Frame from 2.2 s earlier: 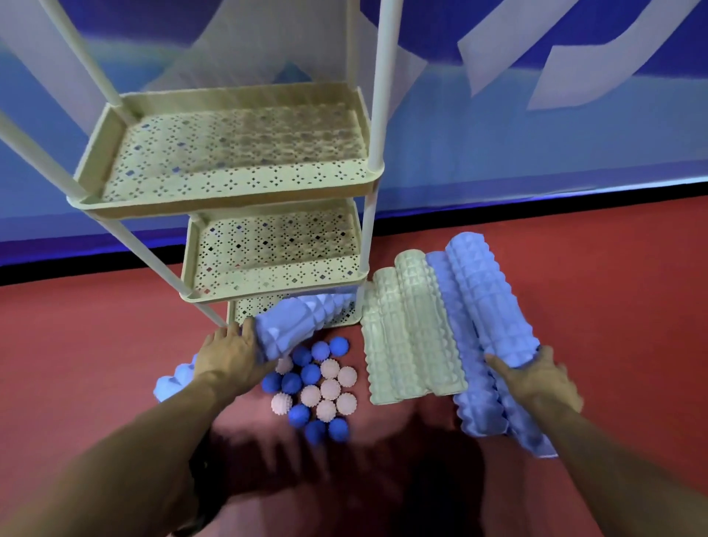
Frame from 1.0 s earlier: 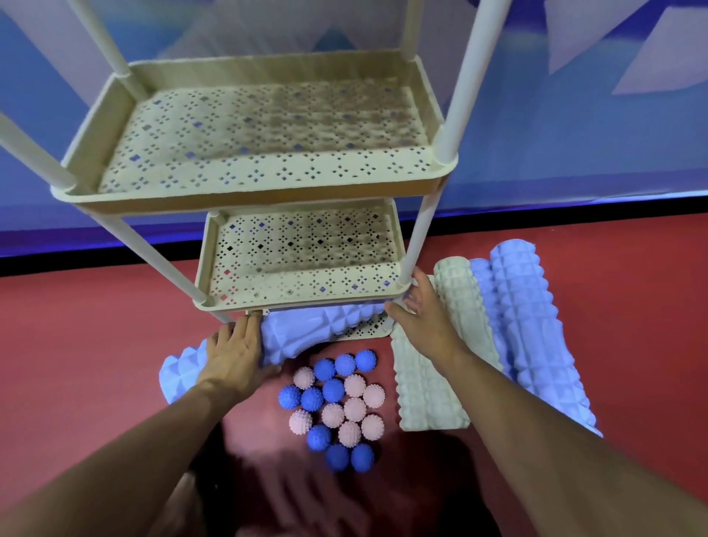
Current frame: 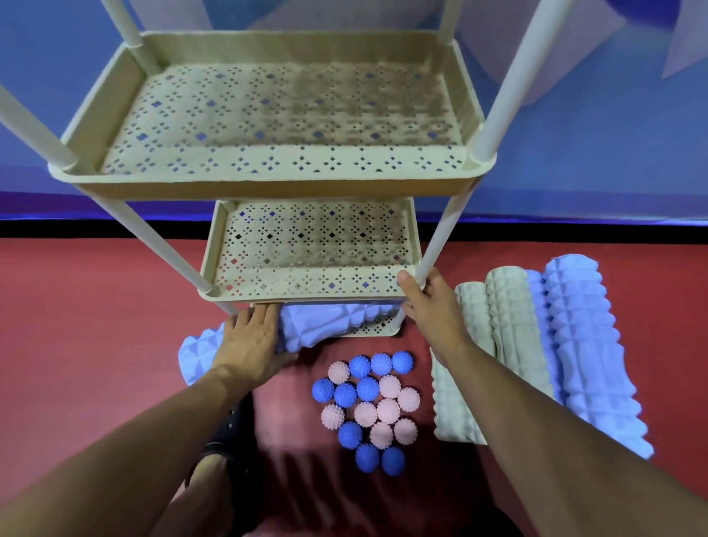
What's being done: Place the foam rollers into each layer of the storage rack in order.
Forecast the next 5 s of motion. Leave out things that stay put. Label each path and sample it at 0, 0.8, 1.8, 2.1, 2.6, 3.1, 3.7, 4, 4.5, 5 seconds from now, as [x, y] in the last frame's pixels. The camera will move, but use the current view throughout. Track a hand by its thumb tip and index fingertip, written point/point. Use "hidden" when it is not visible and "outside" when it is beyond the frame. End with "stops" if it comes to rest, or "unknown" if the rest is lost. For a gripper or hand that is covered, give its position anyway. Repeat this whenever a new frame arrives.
blue foam roller: [299, 327] [356, 307] [324, 310] [320, 309] [309, 307] stops
blue foam roller: [592, 349] [592, 349] [592, 349] [592, 349] [592, 349] [592, 349] [592, 371] [612, 364] [607, 402] [458, 458]
left hand: [297, 358]/[274, 306] [341, 323]/[320, 314] [290, 308]/[284, 291] [285, 309]/[277, 284] [296, 322]/[283, 296] [465, 376]/[428, 324] [539, 386]/[508, 339] [544, 379]/[504, 328] [477, 430]/[435, 337] [312, 513]/[269, 407]
right hand: [399, 271]/[401, 270] [397, 312]/[401, 291] [381, 329]/[396, 301] [385, 334]/[397, 307] [392, 335]/[411, 303] [537, 360]/[561, 322] [576, 411]/[628, 394] [611, 391]/[655, 379] [672, 506]/[683, 419] outside/[498, 473]

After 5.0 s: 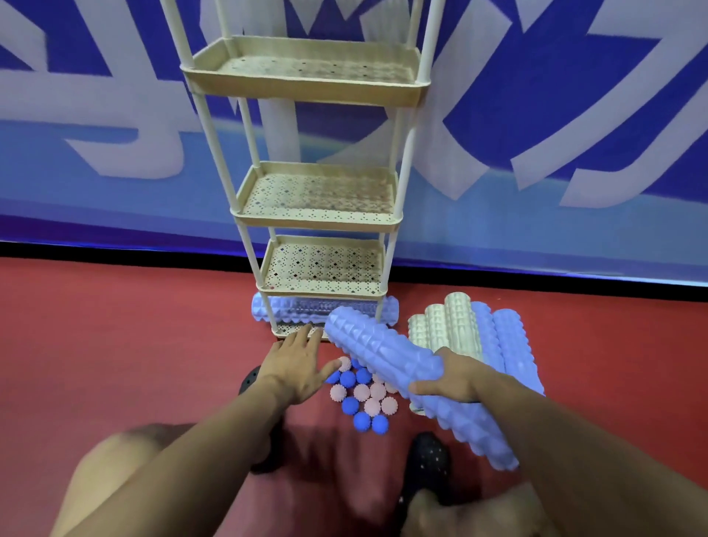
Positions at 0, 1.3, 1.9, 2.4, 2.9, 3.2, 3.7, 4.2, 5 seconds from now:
blue foam roller: [412, 371] [351, 351] [346, 336] [327, 322] [306, 317] [301, 315] [301, 311] stops
left hand: [340, 358]/[319, 325] [323, 343]/[306, 338] [321, 327]/[305, 335] [325, 311]/[326, 327] [326, 310]/[329, 320] [321, 307]/[324, 316] [339, 306]/[339, 312] [325, 305]/[328, 309] [336, 303]/[337, 311]
right hand: [413, 391]/[432, 378] [357, 365]/[371, 339] [349, 347]/[365, 327] [330, 333]/[347, 312] [337, 336]/[353, 315] [347, 344]/[359, 327] [347, 333]/[365, 312] [353, 335]/[373, 310] [353, 320]/[364, 301]

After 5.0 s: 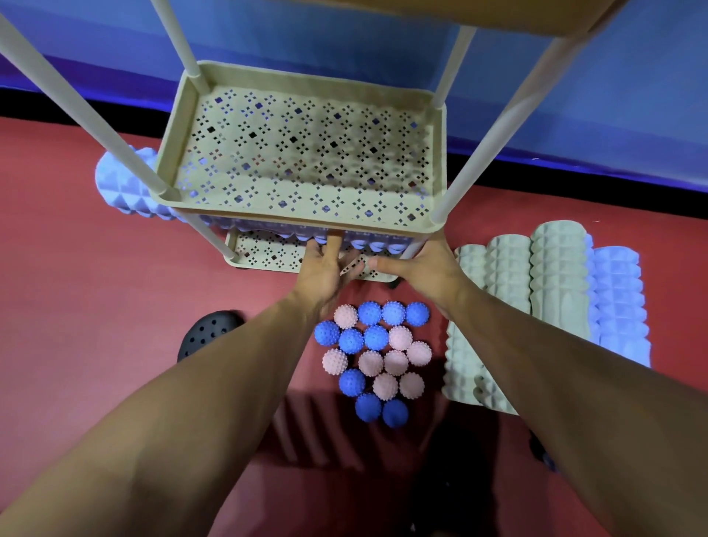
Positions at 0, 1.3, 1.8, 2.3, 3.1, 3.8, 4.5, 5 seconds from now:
blue foam roller: [271, 225] [281, 226] [318, 237] [308, 226] stops
blue foam roller: [622, 316] [622, 316] [622, 316] [622, 316] [622, 316] [621, 365] outside outside
left hand: [341, 227]/[342, 236] [204, 251]/[130, 188] [230, 257]/[180, 213] [413, 337]/[372, 280] [600, 398]/[563, 336] [608, 397]/[596, 336] [686, 386]/[629, 313] outside
right hand: [372, 267]/[395, 227] [389, 249]/[418, 217] [418, 278]/[459, 231] [580, 363]/[595, 311] [564, 448]/[600, 410] [606, 429]/[633, 438] outside outside

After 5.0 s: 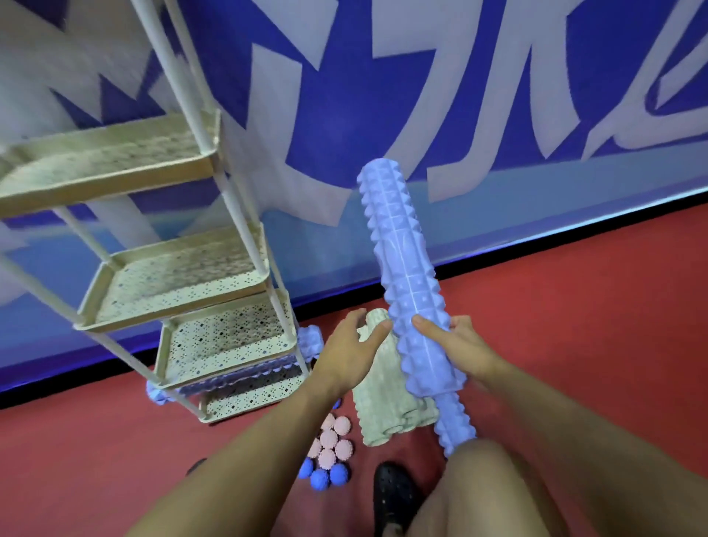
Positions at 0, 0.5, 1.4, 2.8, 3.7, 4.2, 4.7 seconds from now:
blue foam roller: [407, 277] [342, 309] [272, 343] [248, 350] [210, 343] [188, 344] [187, 340]
left hand: [388, 321]/[368, 310] [309, 420]/[295, 408] [37, 525]/[17, 407] [169, 396]/[149, 392] [191, 334]/[205, 343] [183, 337]/[190, 348] [183, 327]/[195, 347]
right hand: [412, 317]/[427, 334] [303, 366]/[293, 384] [356, 312]/[335, 323] [295, 342]/[310, 369] [252, 326]/[259, 327] [244, 316]/[274, 298] [247, 333]/[275, 314]

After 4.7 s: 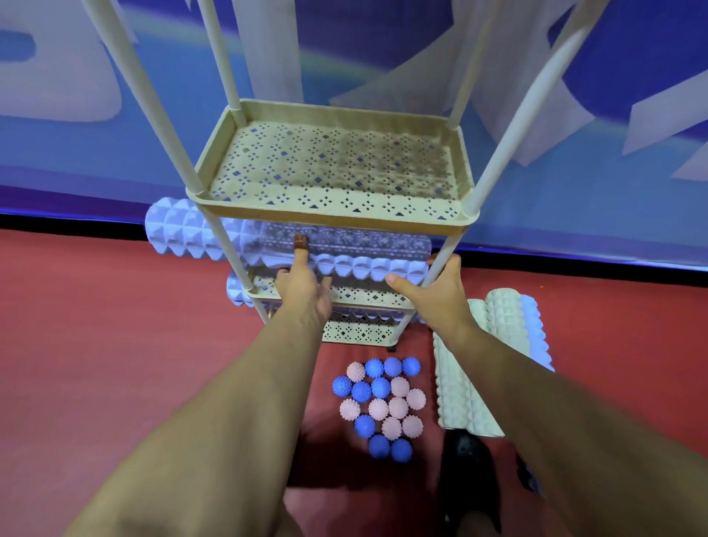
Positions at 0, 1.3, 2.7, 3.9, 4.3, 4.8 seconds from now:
blue foam roller: [285, 244] [335, 232] stops
blue foam roller: [538, 338] [538, 338] [531, 389] [507, 269] [477, 266] [455, 299]
left hand: [306, 235]/[302, 260] [434, 341]/[426, 354] [532, 378]/[505, 364] [686, 443]/[595, 413] outside/[475, 461] [293, 496]/[323, 331]
right hand: [389, 276]/[426, 263] [472, 344]/[495, 312] [551, 459]/[580, 443] [623, 442]/[555, 397] outside/[672, 331] outside/[685, 391]

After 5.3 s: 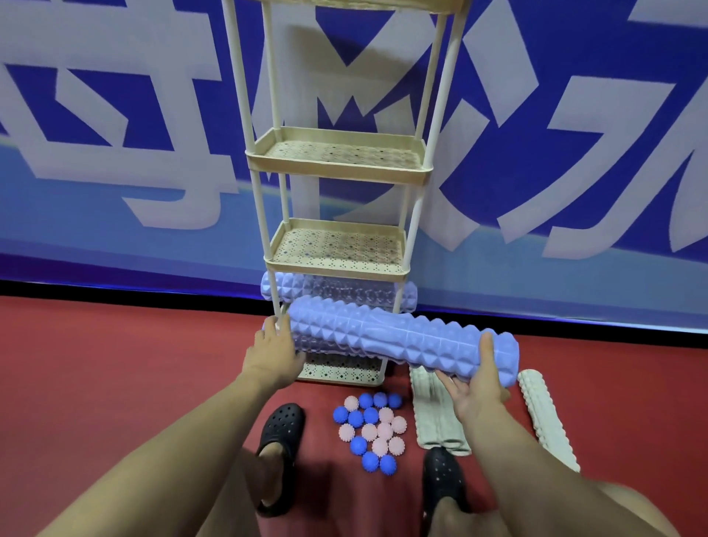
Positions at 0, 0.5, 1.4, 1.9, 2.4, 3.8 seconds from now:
blue foam roller: [398, 335] [370, 317] [333, 300] [323, 295] [310, 291] [336, 296]
left hand: [303, 350]/[286, 313] [325, 314]/[307, 326] [350, 286]/[351, 299] [328, 285]/[330, 294] [329, 290]/[328, 296] [362, 287]/[343, 303]
right hand: [479, 330]/[469, 348] [441, 326]/[428, 336] [390, 302]/[383, 309] [376, 303]/[398, 293] [381, 299]/[390, 297] [395, 306]/[432, 292]

